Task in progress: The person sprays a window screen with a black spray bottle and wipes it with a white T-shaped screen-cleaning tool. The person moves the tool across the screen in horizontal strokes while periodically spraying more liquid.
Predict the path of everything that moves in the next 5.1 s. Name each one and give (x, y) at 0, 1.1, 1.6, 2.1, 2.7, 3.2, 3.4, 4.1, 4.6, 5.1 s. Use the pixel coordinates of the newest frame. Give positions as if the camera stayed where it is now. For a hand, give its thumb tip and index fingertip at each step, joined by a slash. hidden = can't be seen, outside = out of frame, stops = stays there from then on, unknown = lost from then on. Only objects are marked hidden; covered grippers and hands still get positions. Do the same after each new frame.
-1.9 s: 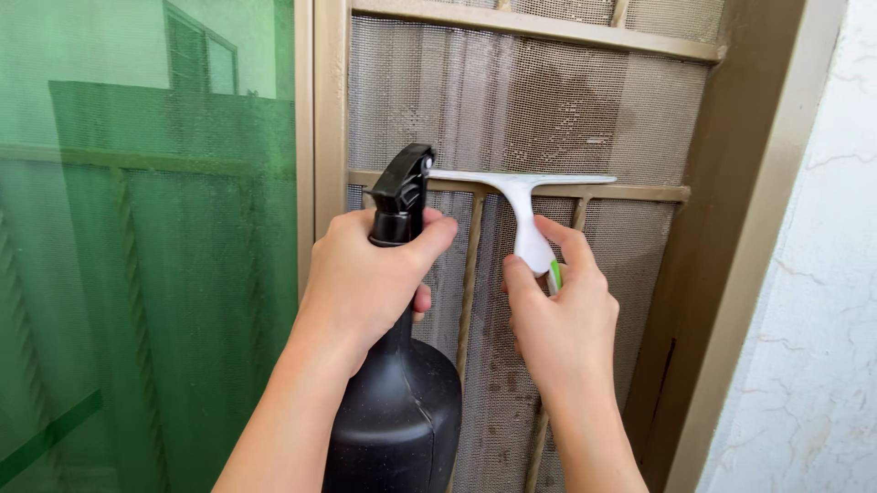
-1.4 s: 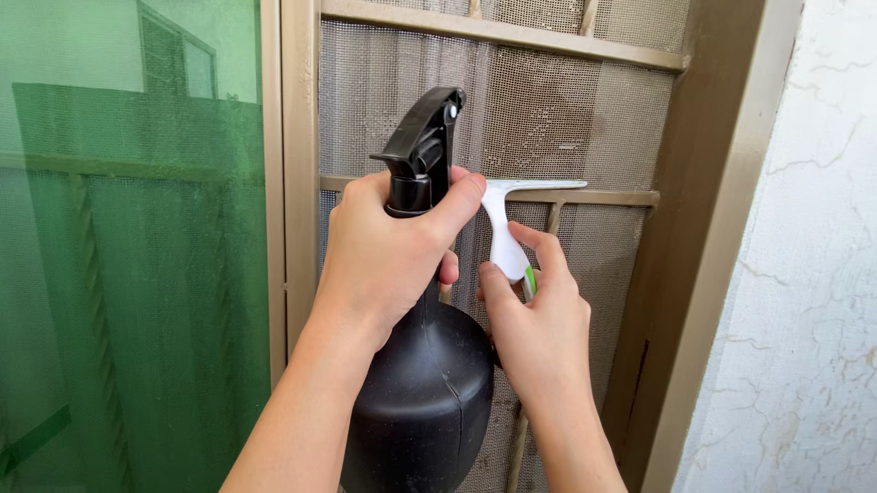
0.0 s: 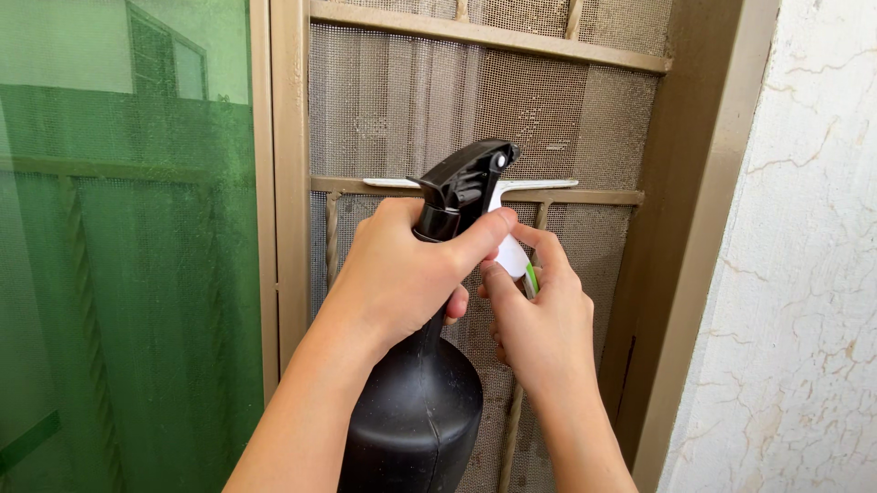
black spray bottle: (418, 356) (351, 349) (349, 353) (342, 367) (339, 364) (335, 361) (333, 360) (335, 362) (343, 365) (351, 366)
white T-shaped squeegee with green grip: (504, 240) (498, 103) (490, 145) (486, 191) (512, 78) (503, 93) (486, 83) (466, 102) (560, 87) (580, 113)
left hand: (502, 223)/(478, 255) (398, 204)/(381, 251) (373, 214)/(361, 254) (377, 225)/(369, 252) (374, 223)/(366, 252) (369, 220)/(363, 250) (368, 220)/(361, 250) (371, 221)/(362, 251) (380, 225)/(372, 252) (387, 227)/(381, 251)
right hand: (484, 258)/(509, 231) (484, 141)/(508, 105) (474, 188)/(501, 153) (469, 236)/(495, 202) (497, 117)/(526, 80) (486, 130)/(512, 95) (471, 122)/(497, 88) (451, 138)/(477, 106) (547, 114)/(570, 81) (570, 142)/(587, 112)

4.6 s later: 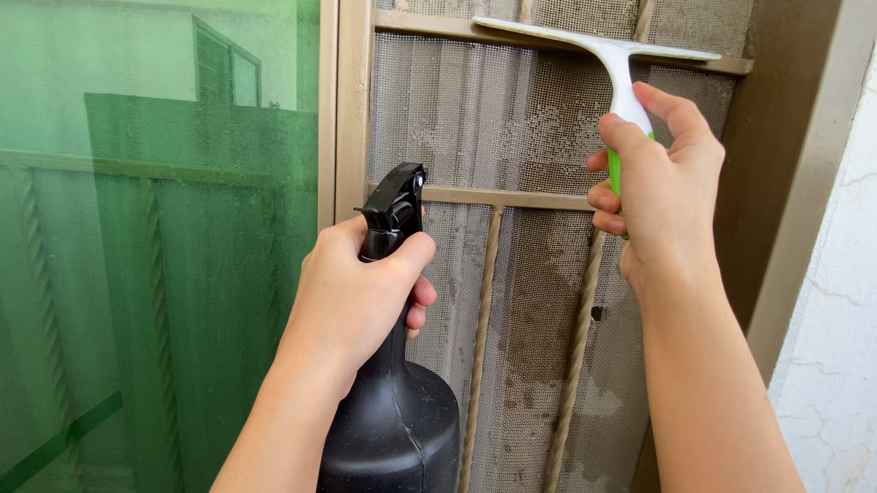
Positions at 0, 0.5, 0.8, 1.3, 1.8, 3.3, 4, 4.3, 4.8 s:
black spray bottle: (386, 377) (393, 378) (398, 377) (399, 387) (396, 393) (368, 396) (357, 389) stops
white T-shaped squeegee with green grip: (623, 93) (644, 121) (653, 120) (639, 163) (627, 220) (580, 190) (549, 109) (549, 112) (536, 174)
left hand: (428, 236)/(419, 263) (435, 239)/(428, 262) (438, 240)/(431, 265) (440, 253)/(437, 270) (437, 261)/(432, 275) (410, 261)/(409, 264) (394, 261)/(401, 258) (397, 260)/(393, 277) (399, 264)/(390, 288)
right hand: (608, 123)/(634, 86) (632, 151)/(652, 120) (636, 149)/(659, 123) (623, 194)/(644, 170) (612, 251)/(630, 228) (573, 227)/(588, 189) (534, 137)/(557, 95) (534, 144)/(560, 99) (522, 209)/(545, 168)

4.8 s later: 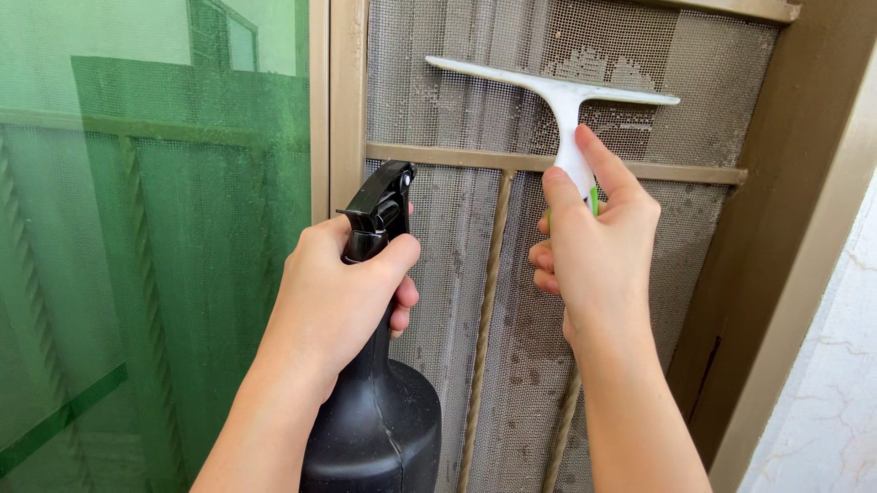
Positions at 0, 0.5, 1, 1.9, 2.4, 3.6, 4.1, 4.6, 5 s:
black spray bottle: (371, 374) (369, 379) (370, 374) (370, 377) (372, 382) (369, 386) (366, 385) (354, 381) (348, 385)
white T-shaped squeegee with green grip: (569, 137) (562, 184) (597, 94) (573, 155) (562, 192) (563, 196) (585, 112) (567, 164) (560, 203)
left hand: (414, 236)/(403, 262) (414, 241)/(408, 259) (411, 235)/(403, 258) (413, 243)/(402, 271) (414, 250)/(404, 272) (411, 255)/(412, 262) (411, 247)/(400, 272) (396, 243)/(386, 272) (392, 241)/(394, 250)
right hand: (553, 176)/(579, 130) (546, 223)/(573, 180) (583, 134)/(613, 87) (559, 190)/(583, 151) (554, 220)/(576, 189) (556, 223)/(571, 193) (558, 154)/(595, 100) (538, 210)/(581, 162) (530, 238)/(575, 197)

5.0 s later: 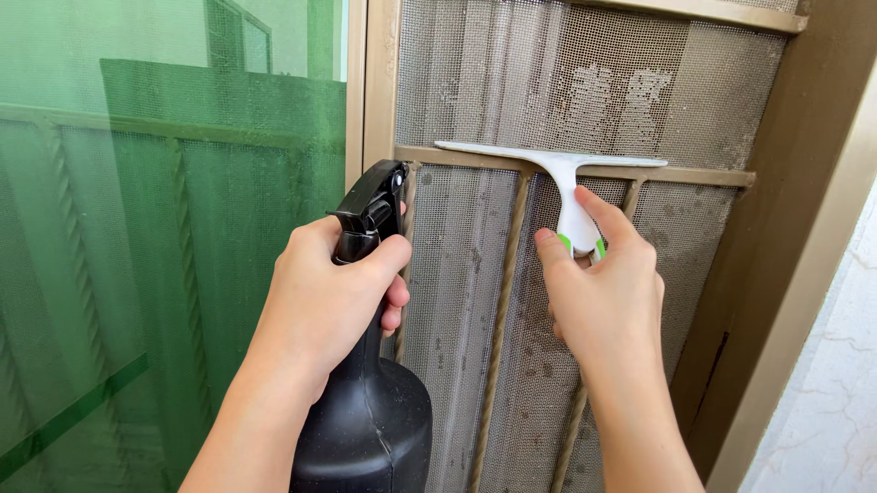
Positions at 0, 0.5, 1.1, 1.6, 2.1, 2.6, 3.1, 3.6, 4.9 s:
black spray bottle: (363, 373) (361, 373) (352, 369) (356, 378) (355, 382) (360, 385) (369, 386) (383, 383) (384, 405)
white T-shaped squeegee with green grip: (569, 200) (560, 173) (563, 77) (537, 150) (524, 195) (526, 204) (541, 204) (630, 140) (583, 192)
left hand: (405, 236)/(407, 245) (402, 236)/(395, 263) (388, 234)/(391, 244) (395, 248)/(388, 271) (394, 250)/(388, 273) (398, 254)/(400, 261) (410, 255)/(414, 249) (422, 253)/(425, 249) (424, 271)/(427, 258)
right hand: (539, 234)/(584, 194) (547, 218)/(574, 163) (545, 112)/(579, 58) (516, 190)/(550, 136) (504, 227)/(536, 188) (504, 230)/(536, 196) (522, 247)/(544, 207) (606, 178)/(640, 134) (563, 218)/(594, 187)

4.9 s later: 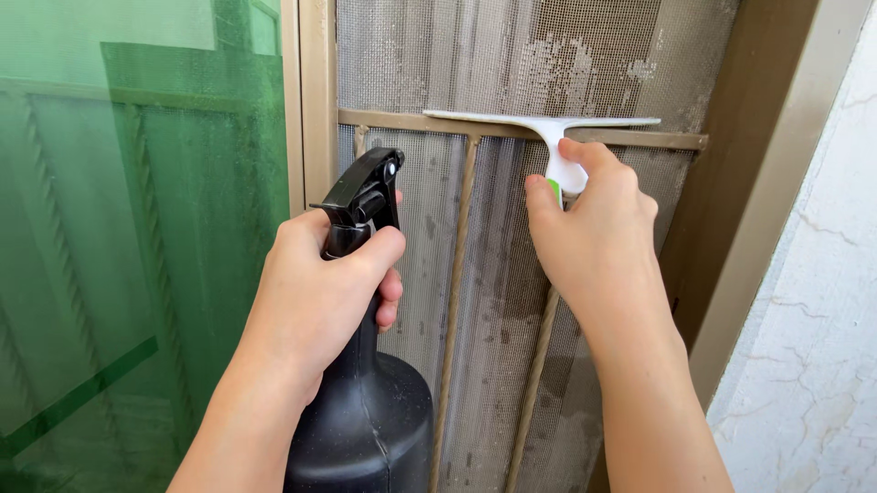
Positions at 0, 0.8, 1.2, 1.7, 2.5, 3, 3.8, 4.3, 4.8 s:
black spray bottle: (358, 367) (363, 355) (384, 329) (401, 301) (379, 243) (377, 257) (365, 263) stops
white T-shaped squeegee with green grip: (558, 156) (550, 154) (577, 142) (645, 59) (631, 108) (639, 147) (675, 17) (641, 98) (629, 153)
left hand: (396, 234)/(401, 224) (399, 222)/(416, 188) (422, 199)/(436, 171) (435, 176)/(441, 167) (423, 122)/(437, 100) (416, 130)/(407, 124) (412, 138)/(406, 112) (415, 140)/(401, 127) (415, 140)/(406, 123)
right hand: (537, 183)/(570, 152) (521, 189)/(562, 150) (556, 178)/(587, 141) (620, 82)/(660, 37) (608, 153)/(640, 110) (619, 184)/(649, 139) (650, 48)/outside (622, 126)/(654, 85) (608, 174)/(636, 138)

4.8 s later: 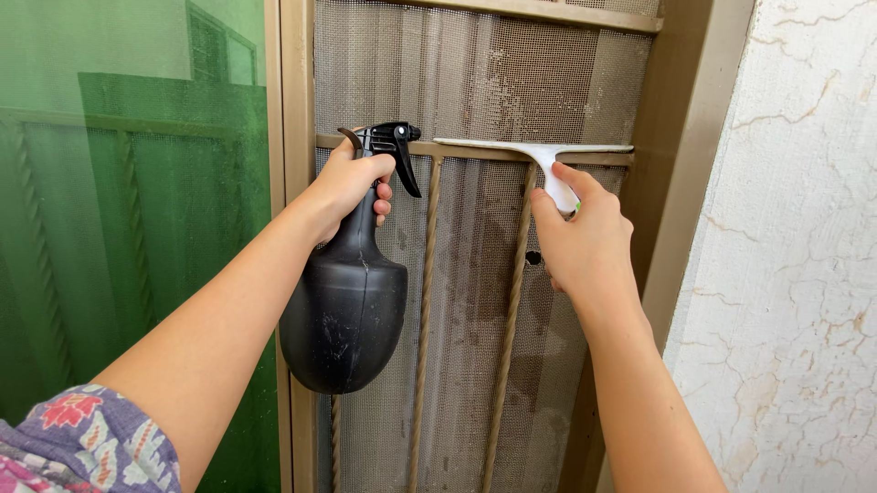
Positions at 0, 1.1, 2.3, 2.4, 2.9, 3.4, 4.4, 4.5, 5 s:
white T-shaped squeegee with green grip: (552, 179) (574, 79) (562, 144) (562, 116) (589, 32) (582, 49) (570, 80) (570, 85) (561, 130)
left hand: (390, 170)/(383, 157) (394, 168)/(390, 143) stops
right hand: (535, 194)/(559, 168) (556, 94)/(579, 63) (544, 164)/(572, 132) (548, 136)/(575, 104) (575, 49)/(597, 21) (567, 61)/(594, 27) (551, 94)/(580, 63) (552, 106)/(579, 75) (547, 155)/(572, 127)

